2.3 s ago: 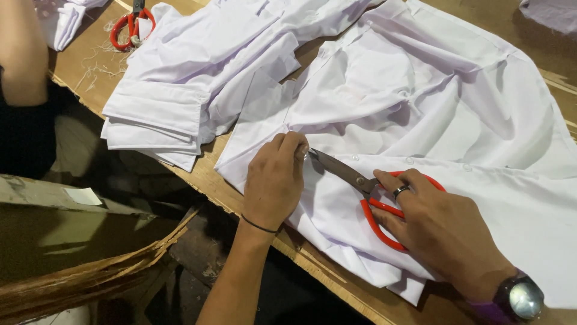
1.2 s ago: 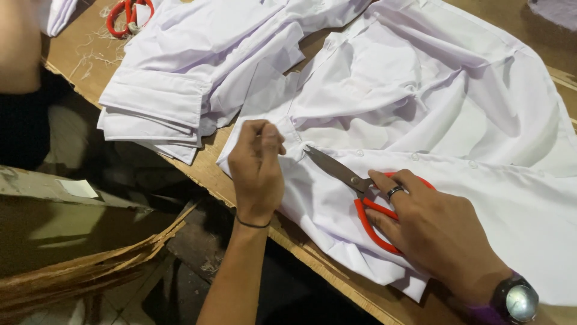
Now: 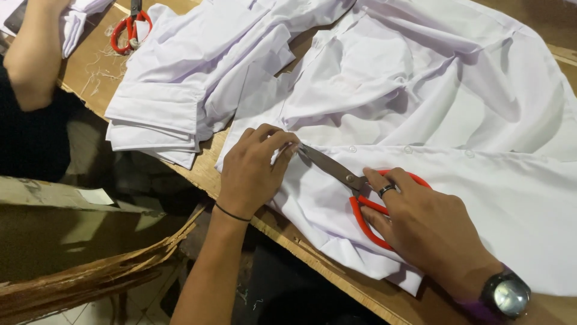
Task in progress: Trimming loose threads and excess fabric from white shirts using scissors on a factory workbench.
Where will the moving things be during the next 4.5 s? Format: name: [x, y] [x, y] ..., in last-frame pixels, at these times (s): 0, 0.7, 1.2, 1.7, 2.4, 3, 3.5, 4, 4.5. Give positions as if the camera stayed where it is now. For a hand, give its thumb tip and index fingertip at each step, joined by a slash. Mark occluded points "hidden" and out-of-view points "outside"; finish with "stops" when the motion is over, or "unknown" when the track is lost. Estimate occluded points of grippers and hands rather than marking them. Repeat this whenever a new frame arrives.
red-handled scissors: [358, 184] [353, 183] outside outside outside outside outside outside outside
white short-sleeved shirt: [410, 135] [413, 138] [394, 143] [401, 146] [401, 157] [399, 157] [382, 150] [375, 153] [392, 162]
left hand: [294, 147]/[294, 142] [288, 144]/[292, 143] [298, 303]/[297, 281] unknown
right hand: [367, 210]/[371, 172] [362, 206]/[365, 168] outside outside outside outside outside outside [542, 286]/[539, 258]

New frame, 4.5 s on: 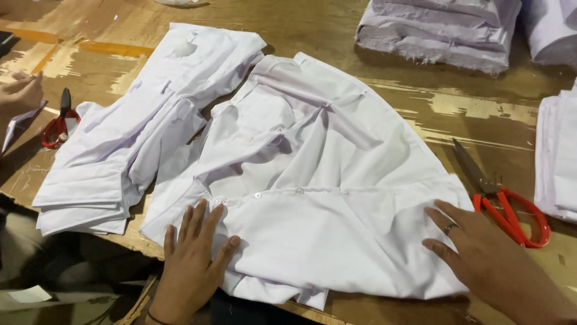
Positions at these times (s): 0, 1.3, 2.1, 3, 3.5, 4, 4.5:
red-handled scissors: [491, 190] [491, 190] [486, 188] [521, 201] [443, 241] [455, 280] [456, 254]
white short-sleeved shirt: [311, 185] [326, 171] [334, 168] [339, 155] [332, 159] [334, 168] [334, 167]
left hand: [235, 238]/[223, 206] [276, 113]/[270, 96] [289, 170]/[286, 141] [377, 273]/[375, 276] [358, 266]/[361, 265] [364, 261]/[364, 265] outside/[268, 324]
right hand: [434, 253]/[426, 231] [404, 213]/[409, 184] [482, 220]/[485, 204] [533, 228]/[536, 199] [468, 283]/[446, 224] [474, 307]/[450, 257] [471, 289]/[458, 242]

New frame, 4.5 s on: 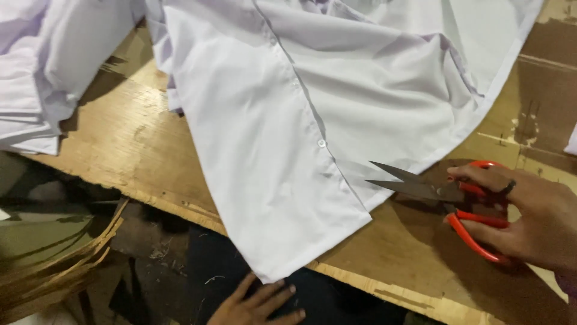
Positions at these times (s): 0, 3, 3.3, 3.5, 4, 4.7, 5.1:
red-handled scissors: [448, 193] hidden [502, 135] [484, 145] [490, 142] stops
white short-sleeved shirt: [325, 90] [325, 90] [325, 90] [322, 85] [321, 80] [327, 71] [329, 75]
left hand: [244, 276]/[238, 250] [163, 237]/[163, 226] [226, 262]/[241, 248] [235, 259]/[253, 250] [265, 254]/[248, 232] [282, 233]/[275, 205] [246, 218]/[247, 214]

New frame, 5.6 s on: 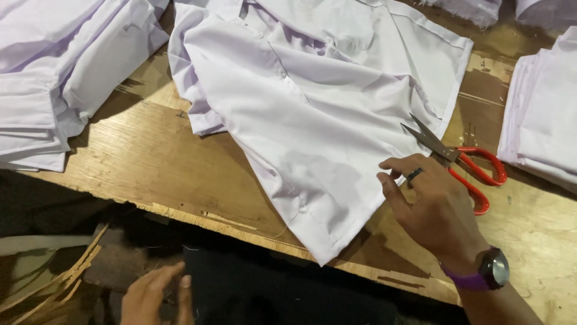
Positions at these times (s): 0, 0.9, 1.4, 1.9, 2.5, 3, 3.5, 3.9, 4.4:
red-handled scissors: [450, 155] [456, 180] [499, 210] [387, 221] [365, 227] [362, 230] [368, 226] [361, 217] [367, 203]
white short-sleeved shirt: [316, 108] [325, 108] [322, 107] [328, 106] [330, 109] [331, 111] [333, 107] [326, 105] [321, 105]
left hand: [190, 273]/[183, 263] [299, 197]/[298, 193] [295, 199]/[294, 195] [284, 198]/[284, 196] [283, 196]/[286, 197] [274, 199]/[284, 197] [273, 201]/[284, 199] [277, 202]/[279, 196] [279, 202]/[281, 198]
right hand: [388, 174]/[391, 160] [469, 209]/[472, 171] [492, 237]/[509, 198] [410, 249]/[395, 193] [385, 247]/[414, 232] [379, 251]/[390, 229] [384, 248]/[404, 230] [379, 233]/[365, 195] [385, 225]/[367, 187]

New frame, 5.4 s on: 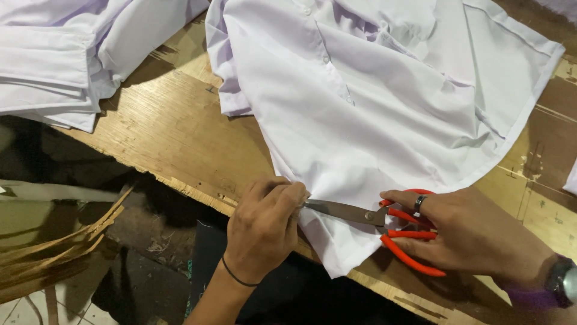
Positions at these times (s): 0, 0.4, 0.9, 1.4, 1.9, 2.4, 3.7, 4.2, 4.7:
red-handled scissors: [378, 218] [376, 217] [368, 219] [382, 194] [395, 192] [396, 192] [397, 192] [405, 197] [411, 236]
left hand: [294, 194]/[302, 195] [290, 195]/[304, 195] [287, 197]/[295, 193] [248, 262]/[249, 249] [245, 271]/[239, 254] [312, 222]/[306, 202] [310, 236]/[306, 225] [317, 229]/[319, 228] [307, 226]/[311, 226]
right hand: [398, 243]/[382, 197] [394, 239]/[380, 200] [388, 241]/[376, 200] [393, 218]/[391, 175] [401, 217]/[400, 174] [402, 216]/[401, 173] [401, 218]/[401, 175] [409, 223]/[407, 178] [424, 267]/[405, 221]

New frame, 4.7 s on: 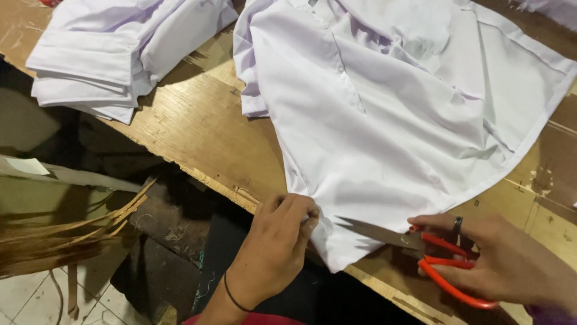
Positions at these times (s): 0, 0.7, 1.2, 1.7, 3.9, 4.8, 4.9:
red-handled scissors: [414, 241] [472, 185] [561, 244] [558, 304] [556, 298] stops
white short-sleeved shirt: [383, 113] [378, 114] [378, 114] [378, 114] [359, 125] [332, 136] [326, 142]
left hand: [312, 219]/[316, 220] [291, 267]/[291, 221] unknown
right hand: [424, 271]/[408, 225] [477, 212]/[486, 167] [547, 270]/outside [563, 306]/outside [438, 243]/[440, 222] [318, 287]/[313, 269] [360, 282]/[344, 262]

